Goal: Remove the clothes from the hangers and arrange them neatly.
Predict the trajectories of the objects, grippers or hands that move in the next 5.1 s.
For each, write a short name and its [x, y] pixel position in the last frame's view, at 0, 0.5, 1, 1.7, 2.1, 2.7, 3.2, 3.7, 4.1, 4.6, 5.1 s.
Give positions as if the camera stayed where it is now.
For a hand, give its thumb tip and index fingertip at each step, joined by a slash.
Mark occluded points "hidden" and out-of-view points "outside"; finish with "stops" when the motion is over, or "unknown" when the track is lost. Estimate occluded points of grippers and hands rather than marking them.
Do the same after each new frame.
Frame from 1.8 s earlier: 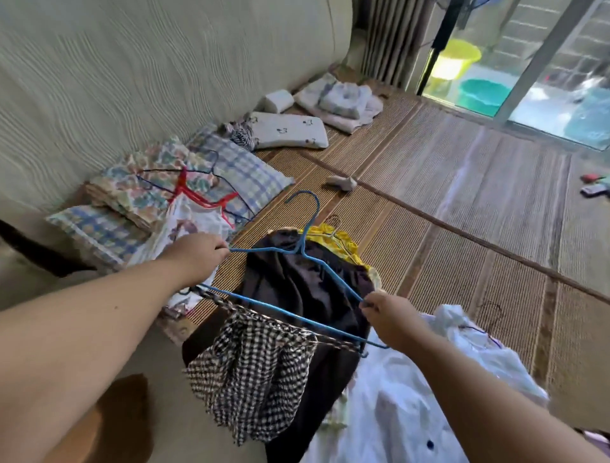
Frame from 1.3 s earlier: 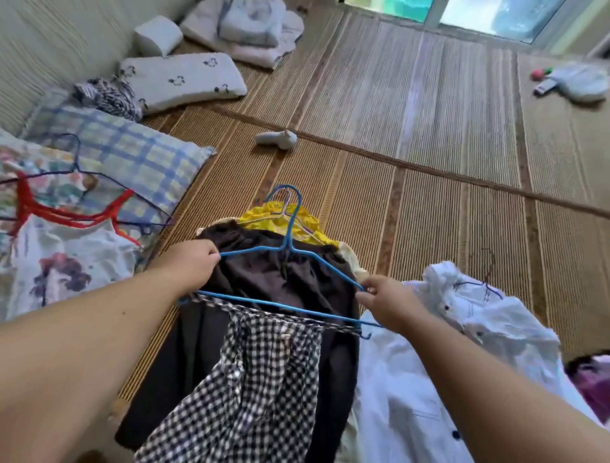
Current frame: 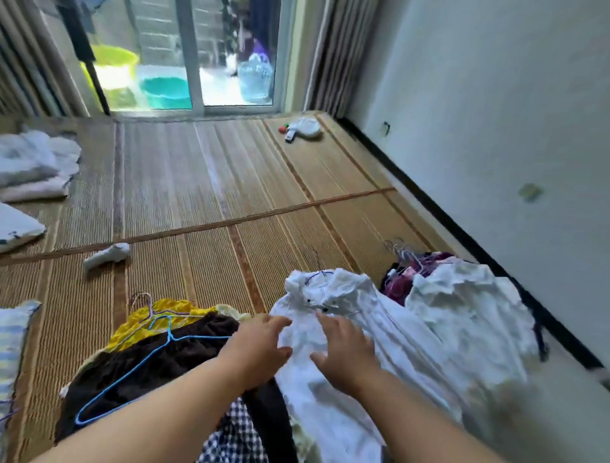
white short-sleeved collared shirt on hanger: [472, 320] [472, 320] [472, 320] [472, 320] [472, 320] [466, 327] [467, 333] [520, 325] [584, 293] outside [609, 231]
left hand: [292, 343]/[290, 313] [482, 345]/[473, 313] outside/[591, 329] [539, 282]/[523, 265] [503, 277]/[483, 264] [450, 295]/[427, 279] [437, 297]/[425, 292] [514, 288]/[512, 287] outside/[609, 239] outside [603, 199]/[597, 205]
right hand: [310, 344]/[319, 304] [555, 379]/[552, 343] outside [595, 296]/[579, 273] [543, 279]/[524, 260] [479, 274]/[462, 256] [473, 269]/[476, 269] [558, 253]/[560, 258] outside outside outside

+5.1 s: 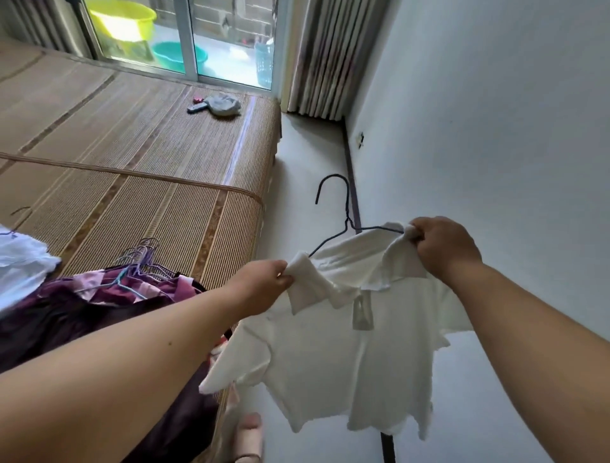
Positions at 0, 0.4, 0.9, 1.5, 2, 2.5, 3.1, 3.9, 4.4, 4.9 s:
white short-sleeved collared shirt on hanger: [348, 348] [292, 259] [242, 186] [209, 192] [212, 211] stops
dark brown shorts on teal hanger: [86, 329] [86, 329] [86, 329] [86, 329] [86, 329] [86, 329] [86, 329] [80, 383] [55, 339] [46, 255]
left hand: [290, 274]/[285, 282] [248, 216]/[244, 224] [190, 175]/[193, 182] [157, 188]/[157, 191] [148, 203]/[148, 207] [142, 194]/[130, 196] [72, 325]/[54, 317] [119, 357]/[105, 360] outside outside
right hand: [416, 230]/[404, 233] [332, 163]/[322, 171] [243, 114]/[237, 119] [183, 141]/[178, 145] [175, 170]/[168, 167] [167, 178]/[151, 173] [121, 268]/[98, 262] [132, 298]/[135, 299] [49, 263]/[38, 268] outside

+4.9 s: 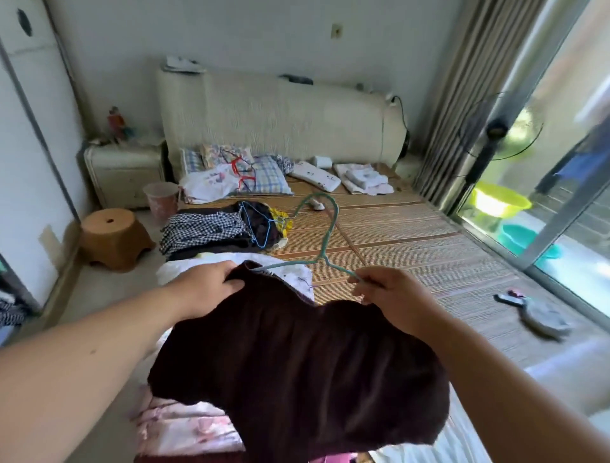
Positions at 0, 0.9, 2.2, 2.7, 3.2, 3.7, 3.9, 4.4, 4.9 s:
dark brown shorts on teal hanger: [305, 368] [540, 446] [526, 377] [516, 373] stops
pink floral dress on purple hanger: [191, 427] [191, 427] [191, 427] [191, 427] [191, 427] [191, 427] [191, 427] [191, 427] [214, 419]
left hand: [243, 280]/[240, 278] [490, 347]/[489, 353] [473, 334]/[462, 316] [479, 355]/[477, 332] [427, 358]/[417, 327] [311, 415]/[296, 372] [293, 434]/[276, 391] [278, 445]/[267, 414] [270, 430]/[266, 401]
right hand: [355, 287]/[346, 287] outside/[599, 337] [479, 351]/[486, 336] [481, 349]/[484, 325] [443, 359]/[443, 333] [363, 403]/[351, 365] [349, 407]/[338, 375] [328, 415]/[327, 389] [320, 396]/[313, 395]

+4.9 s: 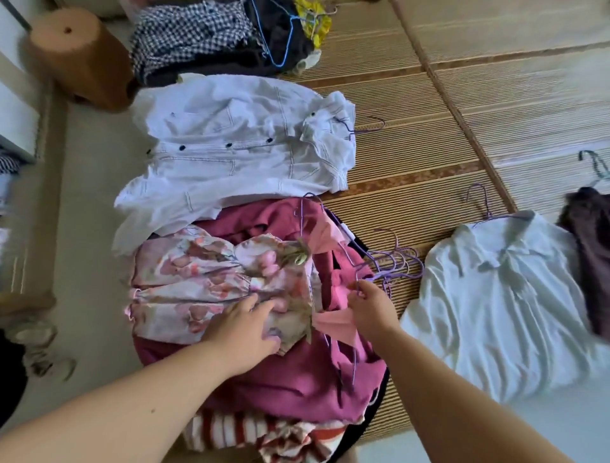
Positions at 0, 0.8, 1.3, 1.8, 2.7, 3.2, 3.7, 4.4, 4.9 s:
pink floral dress on purple hanger: [229, 286] [214, 295] [285, 319] [248, 358] outside outside outside outside outside
left hand: [277, 335]/[274, 295] [218, 170]/[209, 79] outside/[139, 17] unknown
right hand: [352, 295]/[342, 293] [382, 266]/[348, 253] unknown

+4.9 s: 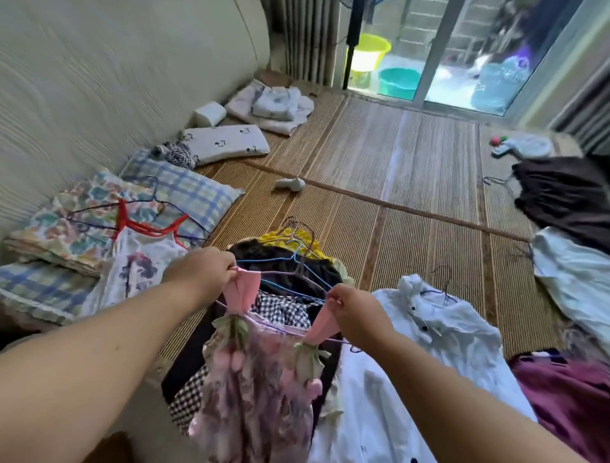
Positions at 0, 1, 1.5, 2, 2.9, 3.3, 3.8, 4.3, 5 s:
pink floral dress on purple hanger: [259, 391] [287, 344] [291, 353] stops
magenta button-up shirt on purple hanger: [567, 401] [567, 401] [567, 401] [567, 401] [567, 401] [567, 401] [567, 401] [567, 401] outside
left hand: [237, 263]/[230, 273] [272, 254]/[273, 246] [296, 275]/[310, 255] [353, 341]/[384, 312] outside outside outside outside [581, 383]/[574, 376]
right hand: [331, 298]/[323, 299] [315, 267]/[320, 256] [309, 281]/[325, 263] [379, 390]/[423, 366] outside outside outside outside outside

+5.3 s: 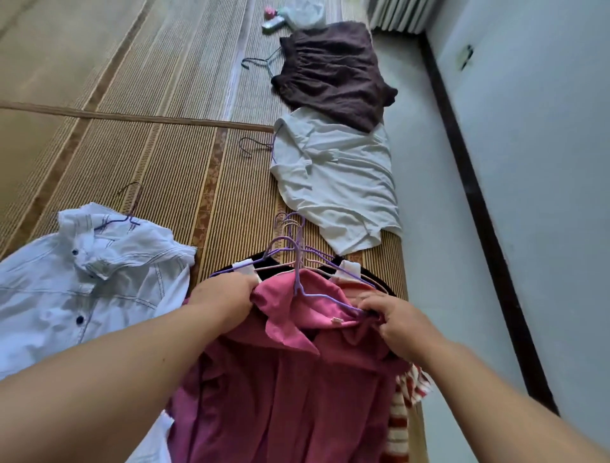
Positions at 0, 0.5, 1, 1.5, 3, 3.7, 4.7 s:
magenta button-up shirt on purple hanger: [295, 382] outside hidden hidden hidden outside [6, 319]
left hand: [250, 291]/[258, 288] [221, 370]/[256, 275] unknown
right hand: [373, 325]/[350, 313] [477, 428]/[430, 414] unknown

